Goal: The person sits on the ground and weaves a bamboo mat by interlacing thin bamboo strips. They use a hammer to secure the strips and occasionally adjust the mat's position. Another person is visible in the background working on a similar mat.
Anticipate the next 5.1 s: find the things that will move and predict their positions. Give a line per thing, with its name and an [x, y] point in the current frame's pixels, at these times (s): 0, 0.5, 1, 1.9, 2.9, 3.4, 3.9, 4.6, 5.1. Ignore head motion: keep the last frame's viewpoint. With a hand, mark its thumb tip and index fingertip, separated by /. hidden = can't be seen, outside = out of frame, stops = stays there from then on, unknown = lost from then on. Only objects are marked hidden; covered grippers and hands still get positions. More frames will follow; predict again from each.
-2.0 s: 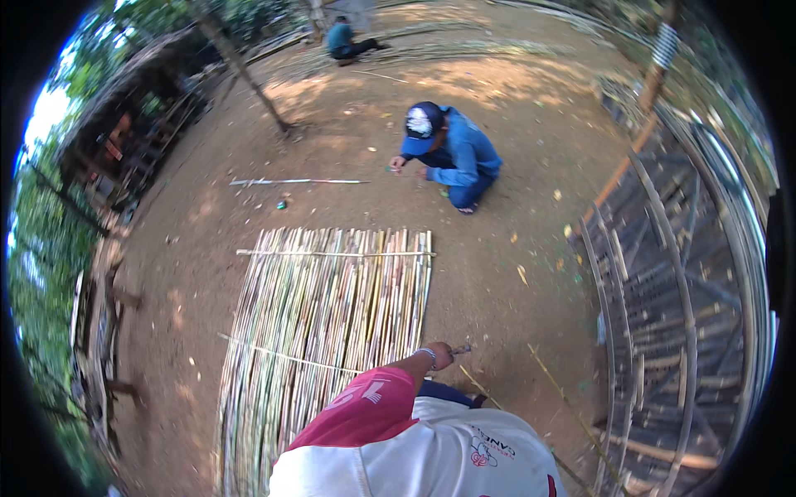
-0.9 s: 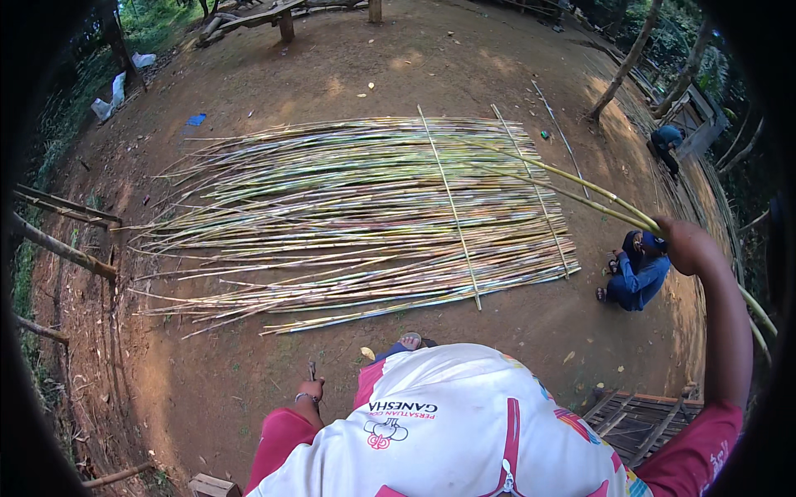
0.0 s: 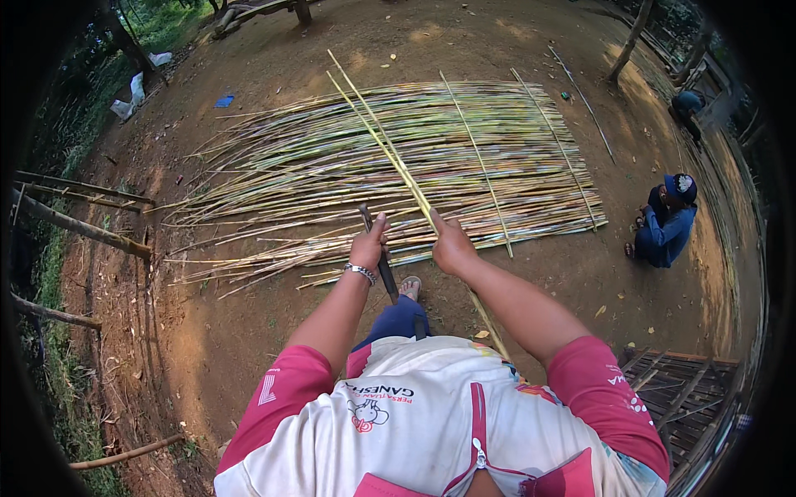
pair of thin bamboo sticks: [423, 205] [393, 211] [373, 203] [389, 181] [387, 184] [380, 172] [375, 170] [380, 184] [380, 184]
dark metal pincers: [379, 252] [374, 215] [353, 193] [245, 291] [253, 394] [273, 374] [260, 387] [266, 373] [278, 337]
left hand: [382, 215]/[390, 228] [384, 198]/[384, 204] [362, 178]/[363, 186] [247, 297]/[241, 301] [261, 399]/[259, 400] [280, 379]/[277, 377] [270, 392]/[267, 391] [277, 378]/[274, 376] [288, 342]/[284, 341]
right hand: [444, 243]/[437, 212] [398, 250]/[413, 236] [412, 321]/[413, 337] [393, 257]/[402, 255] [385, 261]/[390, 256] [378, 263]/[386, 249] [382, 253]/[388, 244] [401, 298]/[403, 300] [461, 327]/[461, 327]

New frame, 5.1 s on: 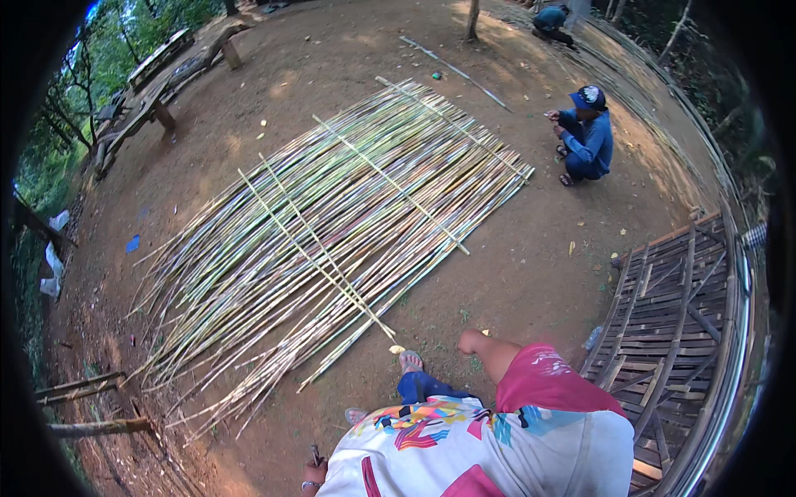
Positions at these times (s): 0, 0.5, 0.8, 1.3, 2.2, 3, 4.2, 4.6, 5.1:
dark metal pincers: [315, 455] [297, 361] [283, 399] [294, 425] [315, 467] [323, 473] outside outside outside
left hand: [326, 454]/[322, 454] [301, 372]/[299, 372] [291, 410]/[285, 406] [301, 402]/[294, 399] [322, 474]/[315, 472] [328, 483]/[320, 480] outside outside outside
right hand: [464, 350]/[463, 349] [479, 381]/[485, 378] [449, 421]/[459, 417] [401, 421]/[406, 406] [487, 489]/[491, 483] [470, 471]/[477, 460] outside outside outside

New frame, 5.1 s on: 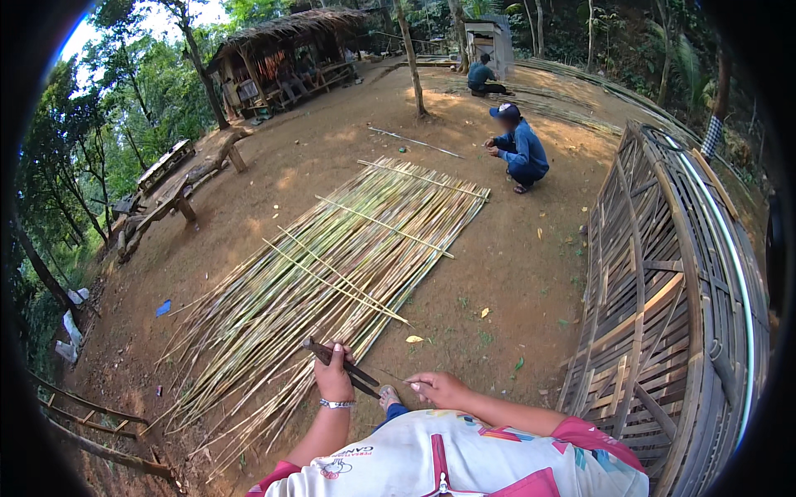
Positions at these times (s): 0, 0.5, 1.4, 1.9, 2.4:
dark metal pincers: [340, 364] [318, 352] [312, 356] [312, 350] [308, 346]
short piece of thin wire: [397, 379] [404, 369] [423, 370] [433, 354] [444, 336]
left hand: [338, 346]/[337, 344] [309, 333]/[309, 335] [304, 336]/[303, 335] [302, 330]/[303, 330] [309, 330]/[306, 330]
right hand: [413, 387]/[406, 384] [421, 381]/[415, 378] [434, 374]/[430, 370] [450, 395]/[445, 401] [467, 338]/[459, 344]

